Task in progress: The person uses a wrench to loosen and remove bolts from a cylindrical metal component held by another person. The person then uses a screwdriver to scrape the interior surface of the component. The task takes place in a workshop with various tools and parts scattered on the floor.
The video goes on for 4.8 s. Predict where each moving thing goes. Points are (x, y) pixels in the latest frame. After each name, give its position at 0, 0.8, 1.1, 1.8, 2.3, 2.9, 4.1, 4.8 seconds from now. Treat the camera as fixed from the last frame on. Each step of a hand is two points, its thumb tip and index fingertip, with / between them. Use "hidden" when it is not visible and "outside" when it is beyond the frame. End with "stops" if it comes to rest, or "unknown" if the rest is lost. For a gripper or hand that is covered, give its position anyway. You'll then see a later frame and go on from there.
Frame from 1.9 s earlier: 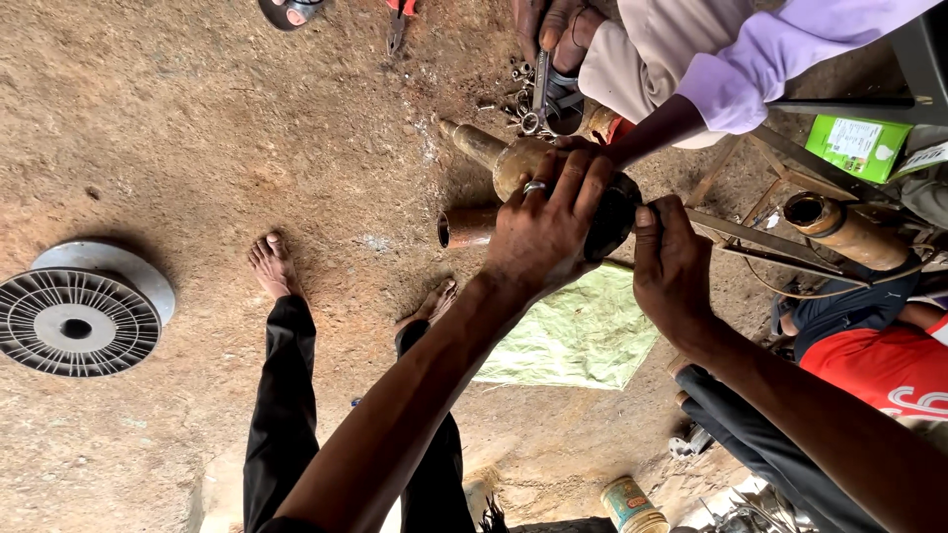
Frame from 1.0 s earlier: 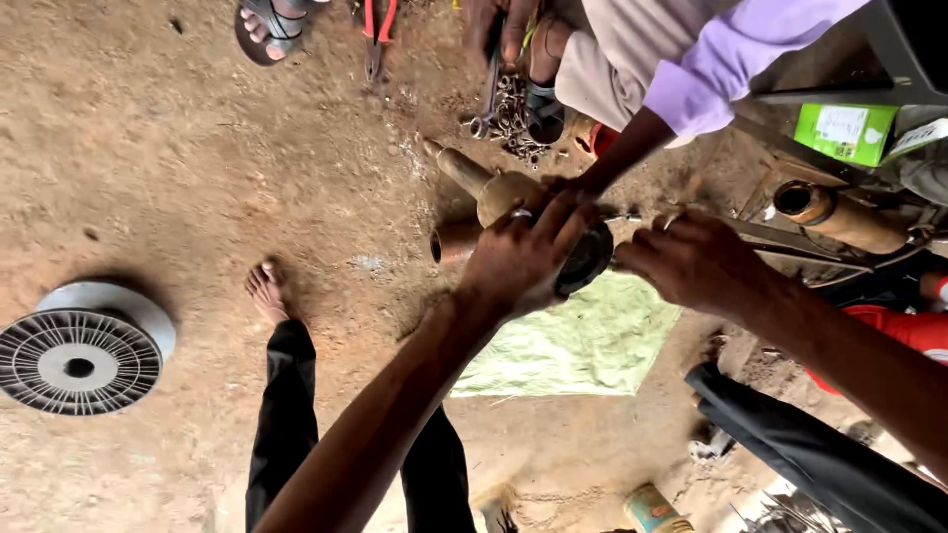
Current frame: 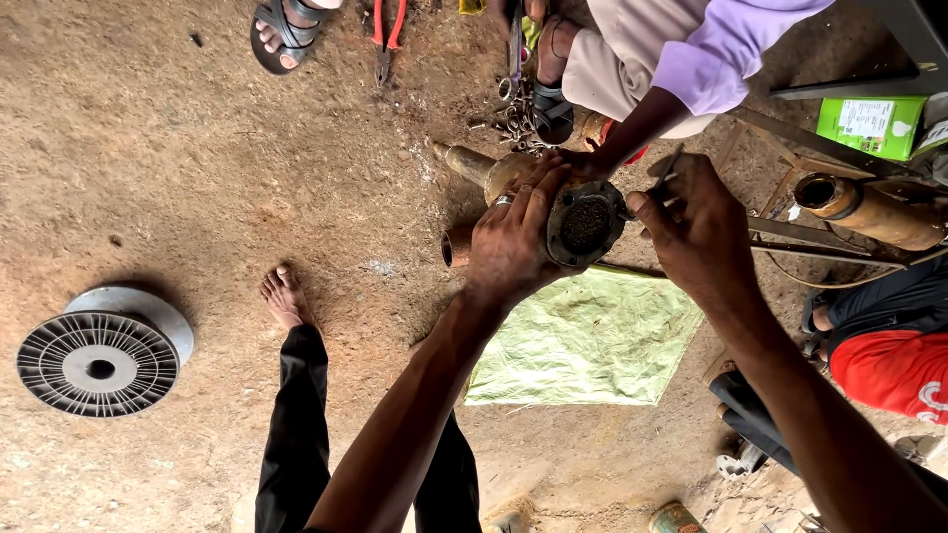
L-shaped hex key: (664, 178) (613, 230) (615, 239) (661, 198) (611, 231) (650, 194) (608, 239) (597, 237)
right hand: (631, 199)/(656, 174) (612, 265)/(587, 232) (569, 311)/(588, 254) (691, 229)/(679, 192) (603, 290)/(576, 248) (694, 201)/(673, 171) (597, 297)/(577, 255) (597, 286)/(577, 249)

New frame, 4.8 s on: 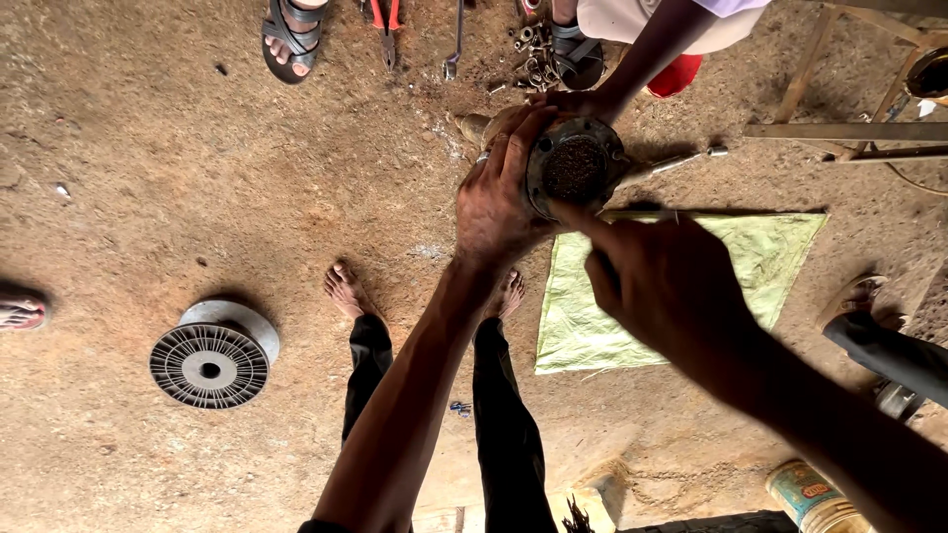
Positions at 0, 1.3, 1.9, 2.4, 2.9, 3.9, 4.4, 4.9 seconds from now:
L-shaped hex key: (590, 192) (612, 165) (614, 147) (647, 140) (650, 183) (609, 190) (646, 178) (637, 161)
right hand: (597, 246)/(570, 210) (621, 210)/(594, 174) (642, 185)/(609, 140) (691, 180)/(663, 130) (677, 261)/(648, 219) (638, 180)/(638, 132) (626, 185)/(639, 151) (638, 160)/(633, 164)

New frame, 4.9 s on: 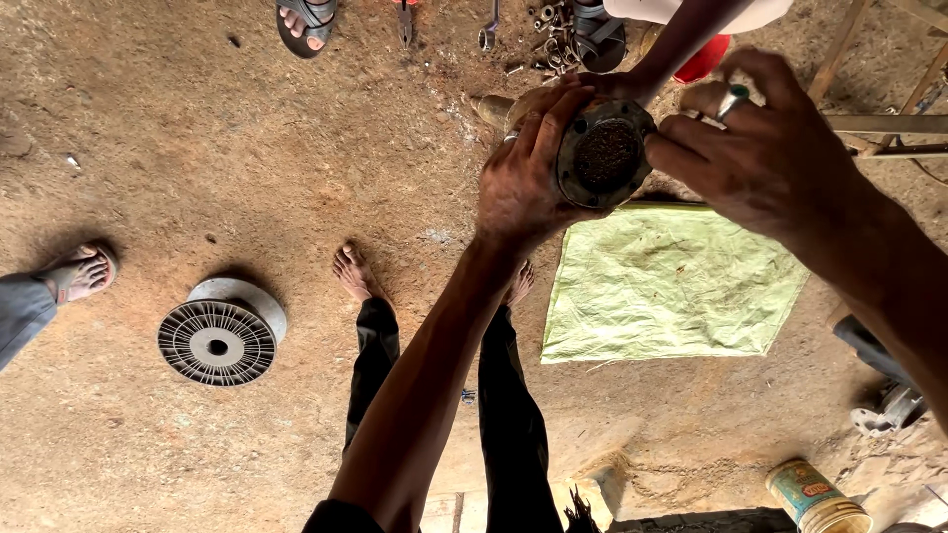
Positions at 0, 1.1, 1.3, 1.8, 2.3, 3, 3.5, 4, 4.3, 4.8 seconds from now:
L-shaped hex key: (670, 138) (675, 148) (670, 135) (740, 120) (591, 116) hidden hidden (644, 211) (630, 195) (609, 206)
cylindrical metal pump body with flanged end: (573, 138) (573, 139) (574, 138) (575, 136) (565, 141) (574, 134) (597, 129) (577, 128) (572, 130) (566, 131)
left hand: (628, 188)/(572, 86) (626, 204)/(574, 86) (629, 198)/(576, 86) (625, 198)/(576, 85) (610, 199)/(566, 99) (615, 166)/(588, 72) (613, 172)/(597, 92) (628, 196)/(582, 81) (630, 199)/(579, 80) (628, 210)/(582, 89)
right hand: (670, 137)/(664, 140) (673, 156)/(672, 145) (662, 158)/(669, 133) (727, 102)/(731, 119) (579, 115)/(577, 101) (469, 172)/(477, 172) (593, 358)/(577, 367) (640, 212)/(651, 215) (617, 197)/(625, 197) (604, 202)/(611, 210)

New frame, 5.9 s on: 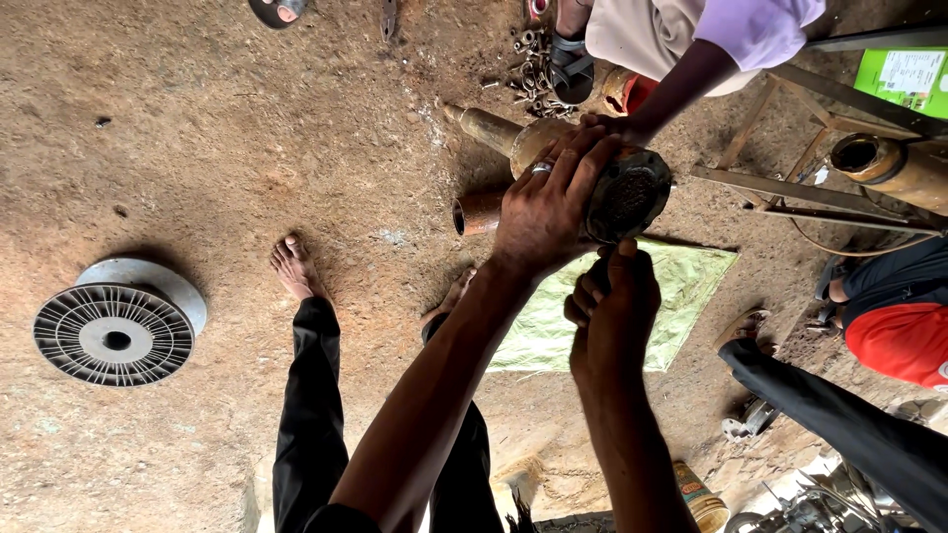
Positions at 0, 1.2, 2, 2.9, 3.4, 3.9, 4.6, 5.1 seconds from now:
L-shaped hex key: (610, 252) (607, 271) (662, 218) (634, 252) (619, 270) (625, 247) (614, 227) (596, 254)
cylindrical metal pump body with flanged end: (585, 172) (578, 191) (586, 175) (574, 167) (591, 170) stops
left hand: (632, 221)/(608, 136) (617, 266)/(633, 158) (609, 261)/(625, 143) (631, 211)/(658, 110) (615, 249)/(627, 128) (614, 243)/(618, 121) (626, 226)/(630, 122) (608, 248)/(616, 130)
right hand: (627, 237)/(605, 265) (593, 275)/(598, 252) (609, 243)/(644, 245) (515, 281)/(562, 241) (583, 343)/(590, 304) (624, 277)/(633, 246) (616, 252)/(636, 211) (610, 284)/(598, 273)

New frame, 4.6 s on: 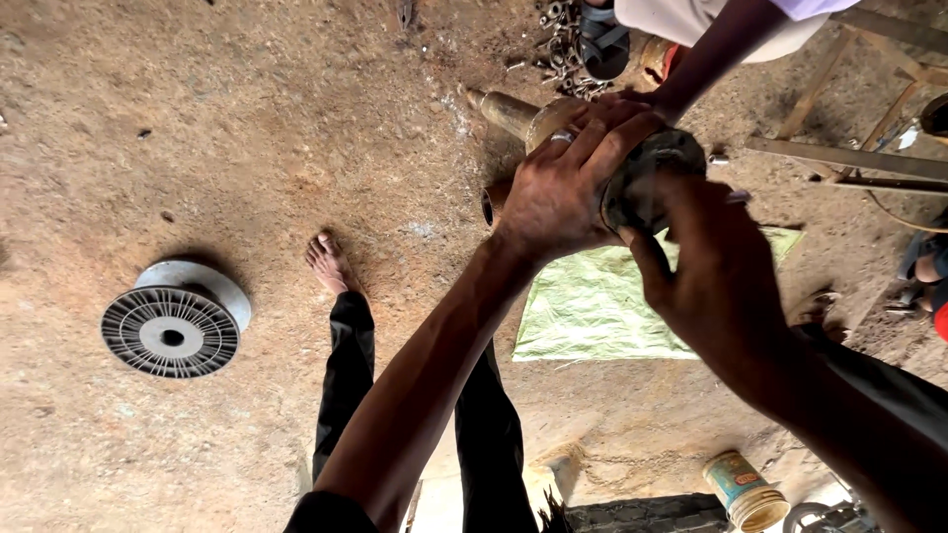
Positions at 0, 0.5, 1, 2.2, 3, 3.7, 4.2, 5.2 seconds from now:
L-shaped hex key: (634, 222) (610, 257) (634, 252) (627, 266) (669, 233) (631, 264) (658, 196) (598, 268)
left hand: (651, 219)/(650, 104) (632, 241)/(636, 113) (648, 227)/(626, 114) (632, 237)/(627, 118) (623, 241)/(618, 118) (630, 235)/(624, 111) (649, 220)/(628, 107) (631, 237)/(627, 109)
right hand: (638, 250)/(659, 205) (624, 292)/(614, 277) (620, 277)/(634, 248) (614, 370)/(600, 303) (710, 308)/(700, 248) (624, 360)/(605, 299) (690, 228)/(676, 168) (571, 358)/(545, 292)

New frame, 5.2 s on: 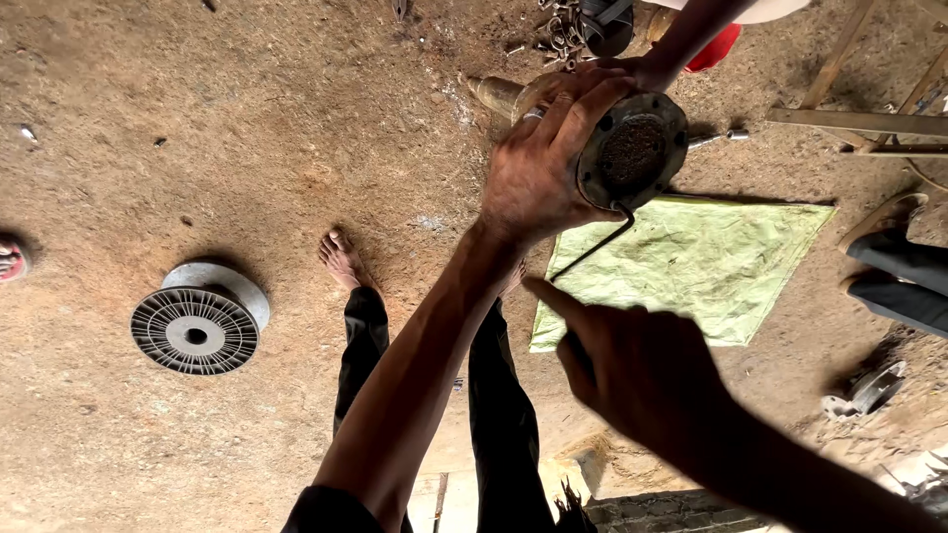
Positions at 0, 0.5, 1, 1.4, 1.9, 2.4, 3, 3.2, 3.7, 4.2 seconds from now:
L-shaped hex key: (595, 247) (596, 247) (611, 199) (643, 215) (649, 228) (633, 237) (622, 166) (597, 176) (641, 219) (574, 185)
cylindrical metal pump body with flanged end: (592, 132) (591, 134) (593, 139) (592, 135) (594, 133) (593, 133) (605, 146) (607, 144) (608, 137) (615, 129)
left hand: (634, 216)/(617, 81) (630, 218)/(619, 77) (648, 210)/(623, 79) (641, 213)/(619, 82) (632, 220)/(620, 85) (631, 224)/(617, 87) (617, 205)/(616, 78) (612, 177)/(610, 66) (626, 202)/(612, 66) (615, 153)/(612, 62)
right hand: (571, 340)/(543, 274) (575, 327)/(552, 242) (625, 256)/(610, 178) (684, 289)/(679, 223) (663, 312)/(651, 242) (640, 337)/(614, 270) (630, 264)/(647, 164) (566, 240)/(593, 151) (646, 284)/(651, 226) (568, 231)/(560, 166)

